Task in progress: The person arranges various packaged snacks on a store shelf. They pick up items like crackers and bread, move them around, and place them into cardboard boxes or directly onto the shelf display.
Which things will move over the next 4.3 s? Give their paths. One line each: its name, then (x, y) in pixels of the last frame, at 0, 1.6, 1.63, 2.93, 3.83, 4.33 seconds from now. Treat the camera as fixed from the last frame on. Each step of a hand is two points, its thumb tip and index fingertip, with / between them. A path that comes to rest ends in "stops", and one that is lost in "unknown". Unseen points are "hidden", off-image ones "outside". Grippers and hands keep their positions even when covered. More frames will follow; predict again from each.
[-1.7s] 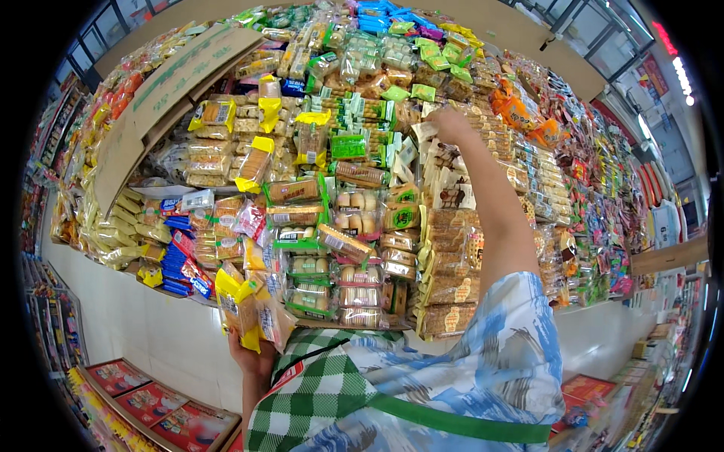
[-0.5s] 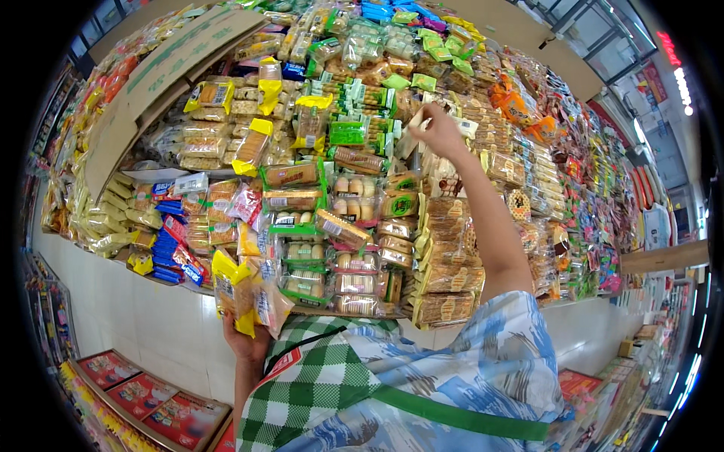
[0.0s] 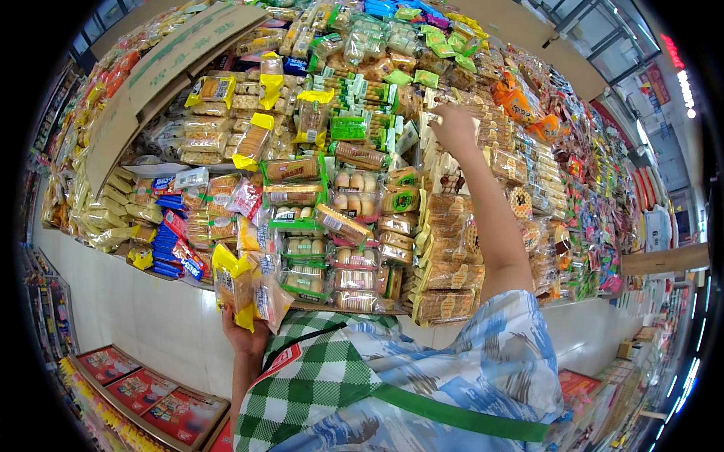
right hand: (431, 126)/(432, 113) (452, 141)/(452, 130) (449, 140)/(449, 128) (380, 118)/(373, 108) (351, 138)/(363, 111) (367, 137)/(361, 127)

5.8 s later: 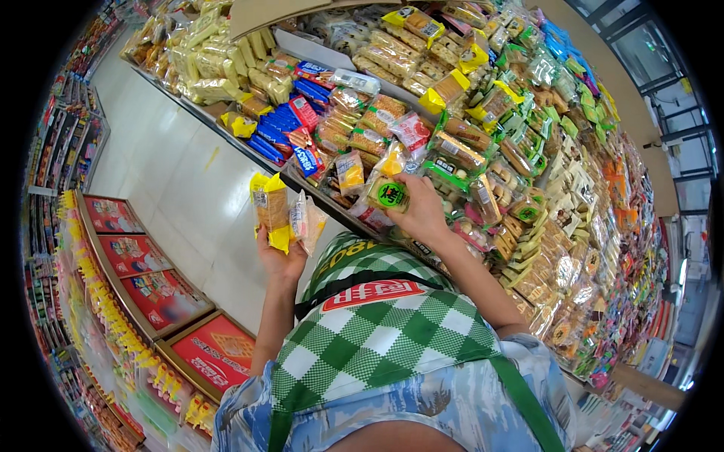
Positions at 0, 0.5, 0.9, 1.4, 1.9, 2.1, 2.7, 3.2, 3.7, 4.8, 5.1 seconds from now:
yellow-ended cracker pack: (270, 209) (282, 206) (298, 184) (322, 178) (323, 186) (313, 193) (313, 205) (316, 204) (299, 199) (301, 195) (312, 189)
clear bread pack with orange and blue label: (303, 221) (312, 218) (328, 204) (349, 204) (348, 212) (340, 218) (341, 224) (344, 224) (324, 220) (327, 216) (338, 215)
clear cracker pack with round green label: (388, 194) (392, 199) (407, 207) (456, 209) (472, 133) (461, 107) hidden hidden (439, 68) stops
green-ended brown biscuit pack: (515, 156) (515, 156) (515, 156) (515, 156) (515, 156) (515, 156) (515, 156) (515, 156) (515, 156) (512, 159) (496, 186)
left hand: (262, 225)/(276, 210) (269, 221)/(282, 207) (283, 197)/(297, 183) (304, 190)/(323, 178) (305, 197)/(324, 187) (296, 203)/(315, 192) (299, 219)/(311, 207) (300, 220)/(313, 208) (283, 211)/(303, 199) (286, 205)/(304, 194) (295, 200)/(315, 191)
right hand: (392, 211)/(399, 179) (395, 215)/(405, 186) (405, 224)/(420, 197) (445, 224)/(467, 203) (463, 148)/(482, 128) (453, 122)/(470, 102) (439, 76)/(444, 60) (446, 100)/(444, 86) (432, 115)/(446, 87) (509, 177)/(523, 164) (471, 210)/(509, 187)

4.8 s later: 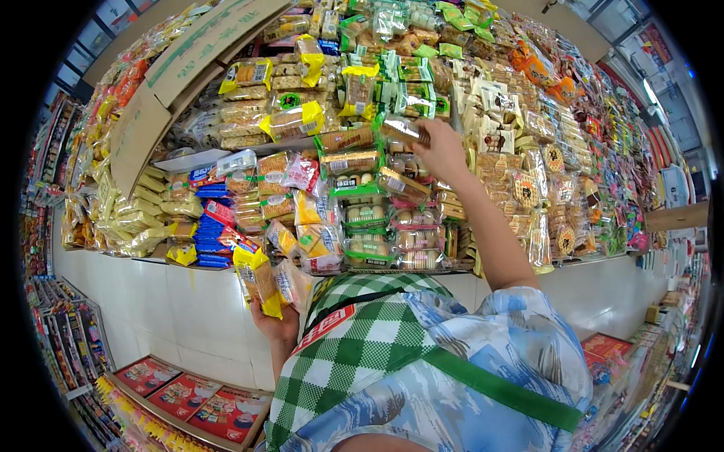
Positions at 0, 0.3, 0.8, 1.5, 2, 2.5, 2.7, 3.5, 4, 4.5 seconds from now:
yellow-ended cracker pack: (258, 281) (264, 270) (261, 276) (310, 269) (315, 281) (285, 216) (291, 217) (299, 217) (313, 213) (300, 212)
clear bread pack with orange and blue label: (290, 284) (297, 277) (296, 278) (338, 271) (346, 251) (319, 223) (321, 226) (334, 207) (336, 212) (325, 210)
green-ended brown biscuit pack: (403, 130) (402, 167) (423, 197) stops
clear biscuit pack with barcode: (404, 185) (396, 186) (418, 206) (433, 210) stops
left hand: (252, 297)/(261, 278) (256, 289)/(268, 270) (256, 293)/(266, 273) (298, 294)/(302, 272) (310, 309)/(308, 285) (273, 235)/(278, 222) (277, 235)/(284, 219) (286, 236)/(299, 219) (302, 233)/(313, 217) (287, 234)/(310, 220)
right hand: (414, 146)/(419, 125) (400, 200)/(416, 157) (436, 214)/(432, 176) (339, 284)/(332, 248) (353, 252)/(355, 233) (324, 240)/(335, 202) (324, 249)/(333, 206) (334, 222)/(343, 202) (325, 225)/(333, 208) (315, 221)/(325, 207)

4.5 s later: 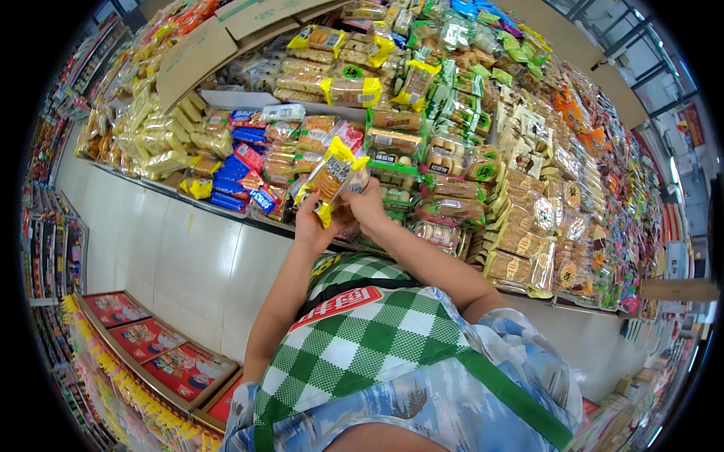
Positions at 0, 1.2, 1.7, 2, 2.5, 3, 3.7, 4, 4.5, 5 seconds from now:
yellow-ended cracker pack: (331, 175) (315, 191) (304, 201) (287, 206) (269, 244) (267, 292) (207, 287) (181, 280) (152, 232) (178, 160)
clear bread pack with orange and blue label: (354, 182) (344, 142) stops
clear pale bread pack: hidden (340, 203) (342, 187) (335, 188) (325, 189) (335, 187) (344, 191) stops
left hand: (314, 192)/(339, 186) (299, 209)/(316, 196) (293, 215)/(309, 203) (276, 224)/(293, 209) (266, 260)/(273, 246) (267, 310)/(270, 298) (205, 302)/(203, 291) (187, 297)/(182, 281) (152, 250)/(153, 240) (140, 226)/(144, 217)
right hand: (343, 189)/(354, 180) (373, 119)/(374, 112) (358, 222)/(357, 194) (359, 208)/(369, 181) (318, 206)/(309, 173) (340, 215)/(336, 189) (228, 257)/(229, 231) (191, 283)/(187, 265) (155, 231)/(157, 216) (196, 152)/(205, 144)

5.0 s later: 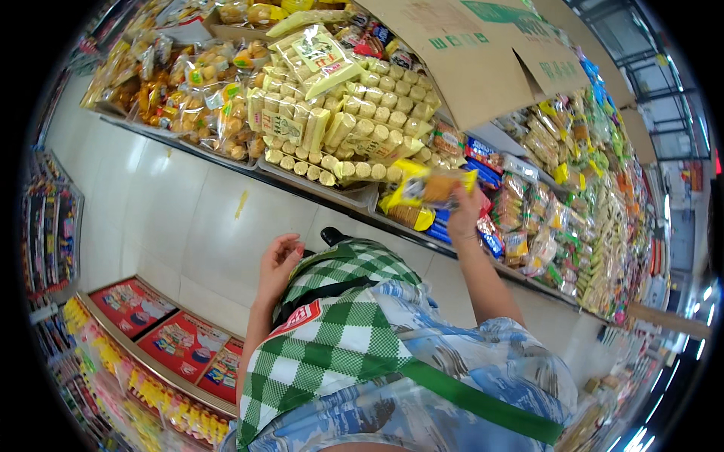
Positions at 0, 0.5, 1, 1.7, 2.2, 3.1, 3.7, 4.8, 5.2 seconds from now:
pale yellow pack of snack rolls: (414, 159) (414, 159) (440, 161) (403, 154) (372, 145) (339, 150) hidden hidden hidden
left hand: (298, 252)/(297, 237) (259, 248)/(260, 235) (256, 248)/(258, 234) (264, 255)/(263, 241) (259, 257)/(257, 244) (201, 257)/(200, 249) (158, 206)/(159, 200) (111, 127)/(113, 108) (113, 124)/(116, 104)
right hand: (456, 184)/(457, 174) (442, 177)/(446, 183) (448, 165)/(462, 159) (407, 171)/(426, 139) (390, 162)/(395, 132) (211, 236)/(197, 231) (162, 185)/(156, 183) (117, 120)/(120, 120) (121, 114)/(124, 116)

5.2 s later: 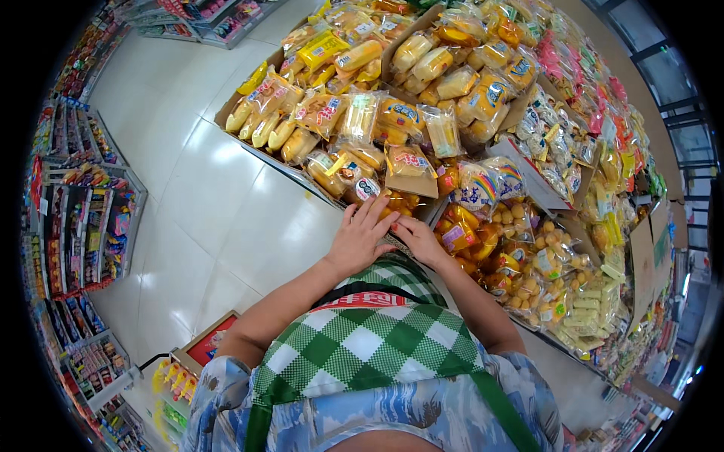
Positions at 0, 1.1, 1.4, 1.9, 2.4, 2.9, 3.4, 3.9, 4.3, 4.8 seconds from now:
small brown cardboard piece: (390, 226) (416, 197) (385, 196) (368, 201) (364, 201) (412, 266) (343, 244) (263, 260) (277, 246) (308, 224)
pair of rainbow-printed bread packs: (489, 184) (489, 184) (489, 184) (487, 180) (489, 180) (426, 213) (370, 202) (277, 217) (299, 209) (340, 190)
clear bag of small round cakes: (512, 224) (512, 224) (512, 224) (512, 224) (512, 224) (512, 224) (512, 224) (512, 224) (515, 218) (586, 281)
left hand: (389, 246)/(396, 214) (394, 182)/(371, 160) (360, 182)/(365, 175) (342, 187)/(350, 179) (339, 189)/(346, 178) (390, 261)/(391, 232) (318, 229)/(335, 199) (240, 225)/(262, 199) (269, 207)/(291, 191) (297, 187)/(320, 178)
right hand: (394, 227)/(389, 224) (430, 228)/(430, 224) (416, 231)/(418, 216) (471, 188)/(495, 179) (493, 191)/(501, 194) (447, 225)/(457, 224) (472, 215)/(488, 194) (504, 221)/(521, 213) (513, 228)/(527, 226) (592, 298)/(593, 298)

